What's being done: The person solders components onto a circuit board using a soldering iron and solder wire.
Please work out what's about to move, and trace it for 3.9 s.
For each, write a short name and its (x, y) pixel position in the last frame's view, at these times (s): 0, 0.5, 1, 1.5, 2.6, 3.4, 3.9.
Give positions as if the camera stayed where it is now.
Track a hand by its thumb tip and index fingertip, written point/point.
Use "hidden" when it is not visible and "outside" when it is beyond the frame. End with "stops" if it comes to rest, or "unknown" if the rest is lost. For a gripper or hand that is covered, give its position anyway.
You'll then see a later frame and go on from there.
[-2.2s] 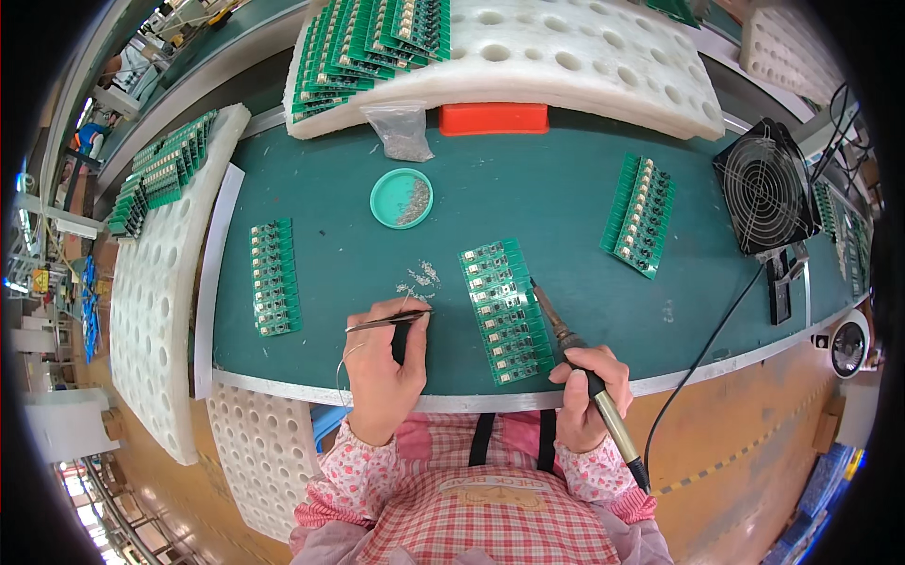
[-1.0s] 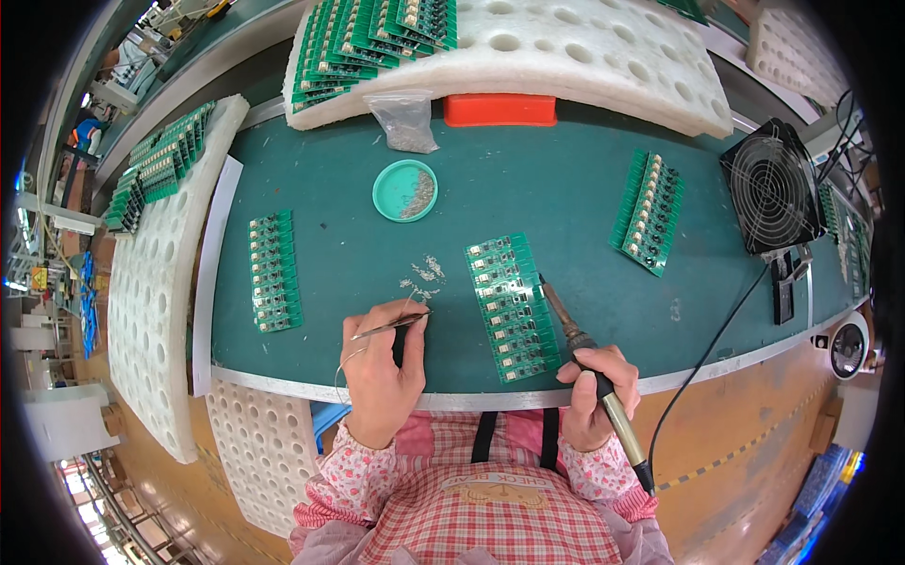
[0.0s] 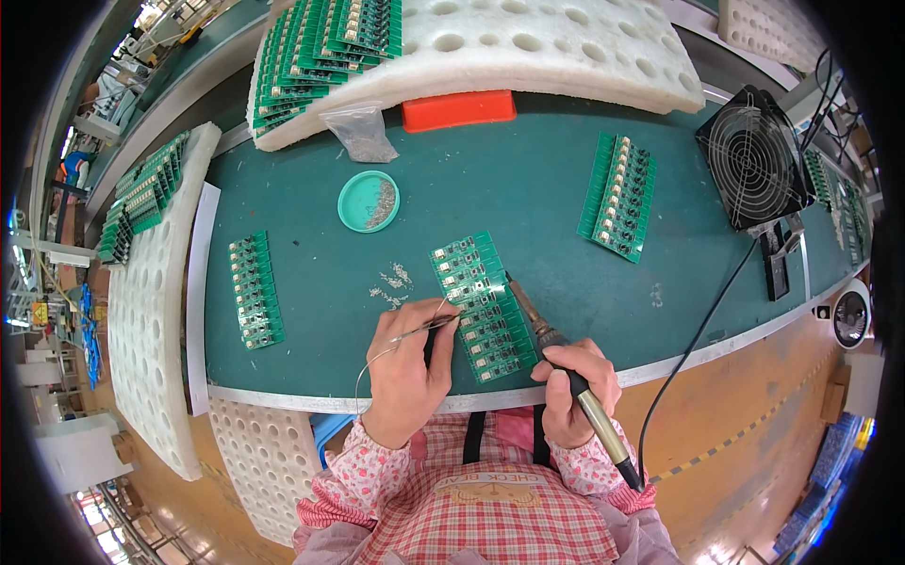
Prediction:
soldering iron: (563, 357) (563, 358) (555, 359) (554, 360) (547, 372) (545, 343) (549, 345)
metal tweezers: (423, 329) (424, 328) (430, 328) (429, 329) (432, 328) (361, 329) (360, 325)
thin solder wire: (385, 350) (384, 351) (386, 352) (386, 353) (387, 353) (333, 349) (330, 352)
left hand: (448, 326)/(450, 311) (449, 325)/(452, 311) (449, 324)/(452, 309) (449, 325)/(452, 310) (453, 325)/(453, 312) (395, 323)/(393, 310) (386, 324)/(384, 316)
right hand: (540, 366)/(551, 349) (549, 369)/(555, 351) (553, 377)/(545, 357) (553, 377)/(549, 358) (521, 369)/(525, 358) (522, 348)/(525, 325) (526, 350)/(528, 328)

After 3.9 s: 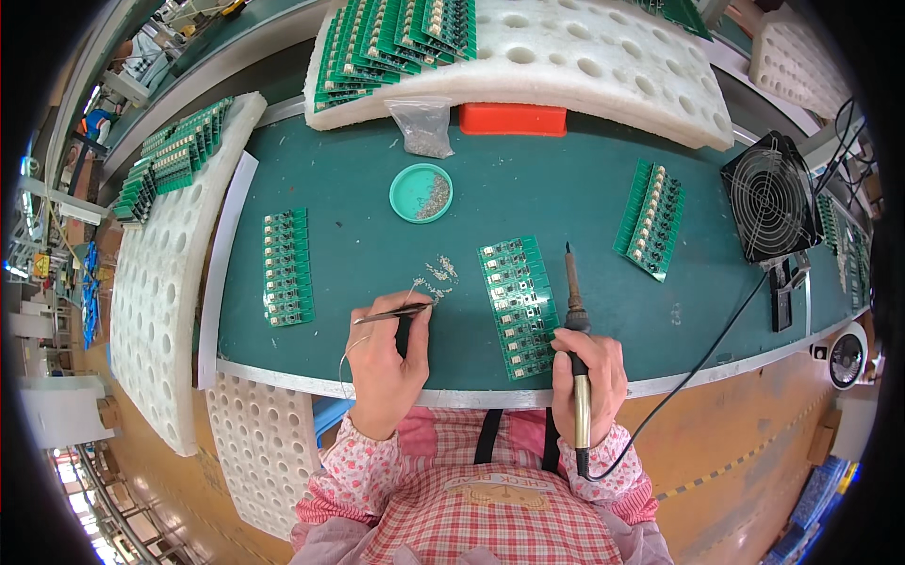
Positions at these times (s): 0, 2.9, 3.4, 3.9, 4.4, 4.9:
metal tweezers: (394, 314) (405, 320) (406, 325) (410, 323) (460, 335) (461, 339)
thin solder wire: (361, 338) (367, 340) (368, 343) (374, 340) (419, 351) (422, 353)
left hand: (420, 316)/(421, 307) (424, 318)/(429, 308) (427, 322)/(431, 308) (433, 322)/(437, 309) (478, 333)/(486, 321) (480, 337)/(491, 321)

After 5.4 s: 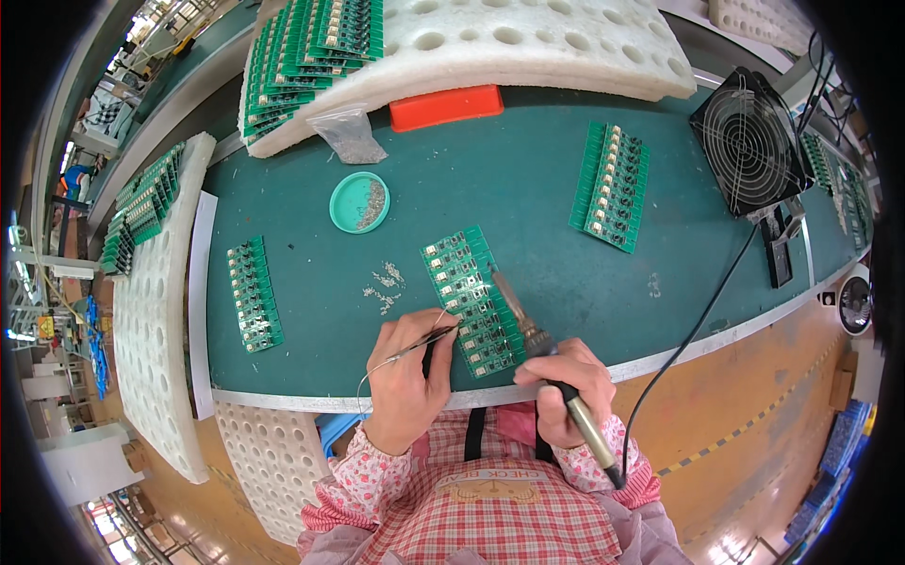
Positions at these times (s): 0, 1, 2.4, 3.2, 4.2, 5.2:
soldering iron: (552, 370) (550, 381) (544, 384) (565, 378) (570, 366) (571, 369)
metal tweezers: (424, 340) (427, 340) (431, 338) (431, 338) (356, 323) (366, 327)
thin solder wire: (386, 360) (388, 360) (389, 362) (389, 362) (328, 352) (335, 351)
left hand: (445, 334)/(448, 322) (449, 336)/(451, 320) (449, 333)/(452, 321) (452, 334)/(452, 323) (380, 318)/(380, 313) (393, 323)/(389, 316)
right hand: (537, 388)/(535, 362) (552, 395)/(537, 384) (519, 380)/(513, 372) (554, 377)/(544, 370) (572, 373)/(559, 360) (575, 379)/(561, 362)

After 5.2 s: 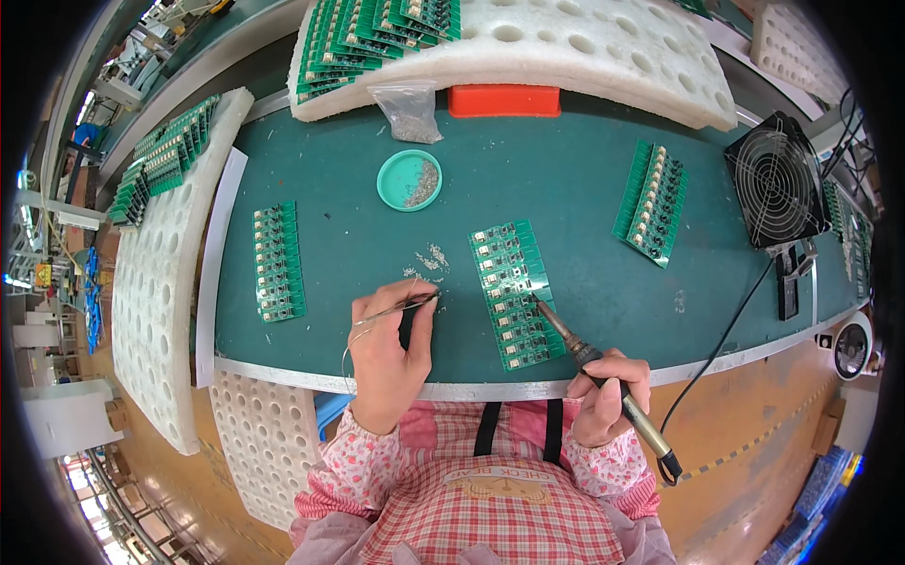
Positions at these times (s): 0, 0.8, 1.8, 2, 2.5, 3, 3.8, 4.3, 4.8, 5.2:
soldering iron: (601, 370) (603, 371) (602, 375) (600, 374) (599, 375) (594, 393) (593, 385) (586, 388) (593, 395) (550, 333)
metal tweezers: (397, 308) (406, 307) (462, 341) (460, 342) (465, 343) (468, 343) (471, 342) (470, 343) (469, 344) (435, 337)
thin solder wire: (362, 329) (368, 327) (420, 359) (420, 360) (420, 363) (424, 362) (423, 362) (423, 363) (422, 364) (398, 354)
left hand: (425, 307)/(424, 299) (430, 305)/(432, 294) (482, 334)/(489, 325) (482, 334)/(489, 325) (484, 336)/(492, 323) (486, 337)/(490, 322) (484, 336)/(493, 324) (484, 336)/(494, 322) (486, 336)/(495, 324) (464, 332)/(467, 317)
right hand: (605, 380)/(591, 363) (605, 382)/(591, 364) (598, 378)/(584, 365) (594, 379)/(583, 366) (596, 382)/(585, 368) (600, 410)/(582, 391) (585, 383)/(575, 379) (568, 384)/(563, 379) (577, 390)/(572, 385) (521, 354)/(536, 313)

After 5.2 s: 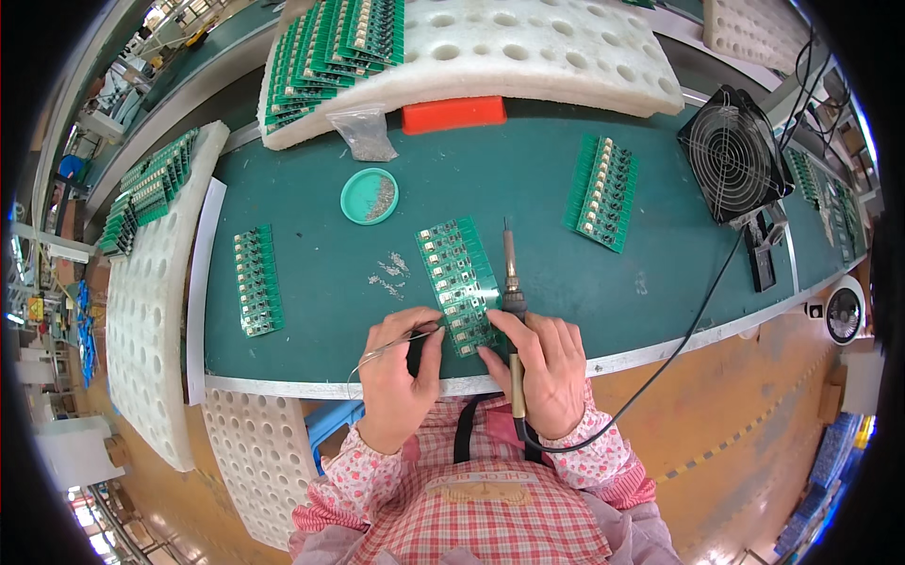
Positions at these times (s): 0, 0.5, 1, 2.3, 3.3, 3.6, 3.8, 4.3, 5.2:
soldering iron: (515, 328) (491, 334) (517, 337) (551, 307) (530, 309) (550, 312) (549, 317) (557, 332) (564, 351)
metal tweezers: (406, 339) (446, 377) (452, 406) (381, 327) (393, 337) (416, 334) (417, 339) (424, 344) (427, 343)
thin solder wire: (372, 357) (386, 372) (396, 388) (345, 344) (362, 349) (383, 350) (383, 352) (389, 353) (391, 353)
green circuit board panel: (461, 285) (447, 268) (447, 268) (447, 268) (462, 276) stops
left hand: (433, 333)/(434, 318) (445, 376)/(455, 339) (439, 385)/(451, 368) (399, 322)/(400, 317) (418, 330)/(422, 325) (441, 330)/(446, 322) (440, 333)/(445, 323) stops
right hand: (490, 351)/(497, 309) (475, 367)/(464, 340) (490, 368)/(495, 346) (494, 347)/(524, 293) (487, 346)/(507, 290) (498, 345)/(526, 292) (504, 346)/(529, 301) (530, 348)/(539, 319) (566, 368)/(555, 339)

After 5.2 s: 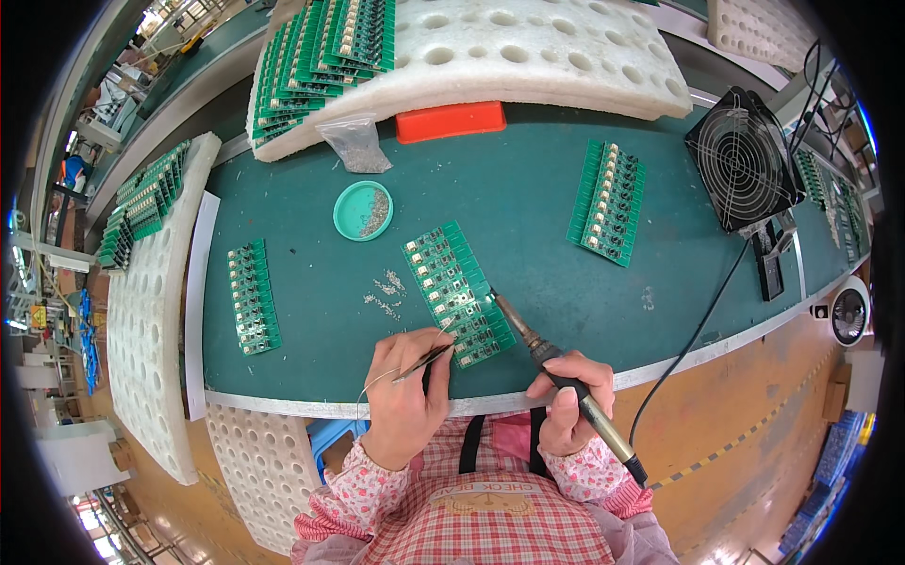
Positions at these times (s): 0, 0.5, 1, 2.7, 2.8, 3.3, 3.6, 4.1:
soldering iron: (564, 373) (559, 386) (556, 385) (546, 363) (531, 341) (533, 333) stops
metal tweezers: (423, 362) (423, 360) (427, 359) (430, 358) (404, 365) (360, 347) (363, 340) (367, 337)
thin solder wire: (386, 373) (386, 372) (387, 372) (388, 372) (370, 379) (333, 363) (334, 357) (336, 356)
left hand: (441, 354)/(446, 339) (440, 352)/(444, 338) (444, 354)/(447, 339) (444, 352)/(446, 339) (434, 359)/(434, 344) (386, 340)/(387, 333) (392, 336)/(387, 323) (393, 334)/(389, 322)
right hand: (565, 392)/(554, 359) (575, 414)/(553, 384) (573, 410)/(548, 385) (526, 372)/(531, 352) (491, 361)/(509, 327) (490, 358)/(517, 313) stops

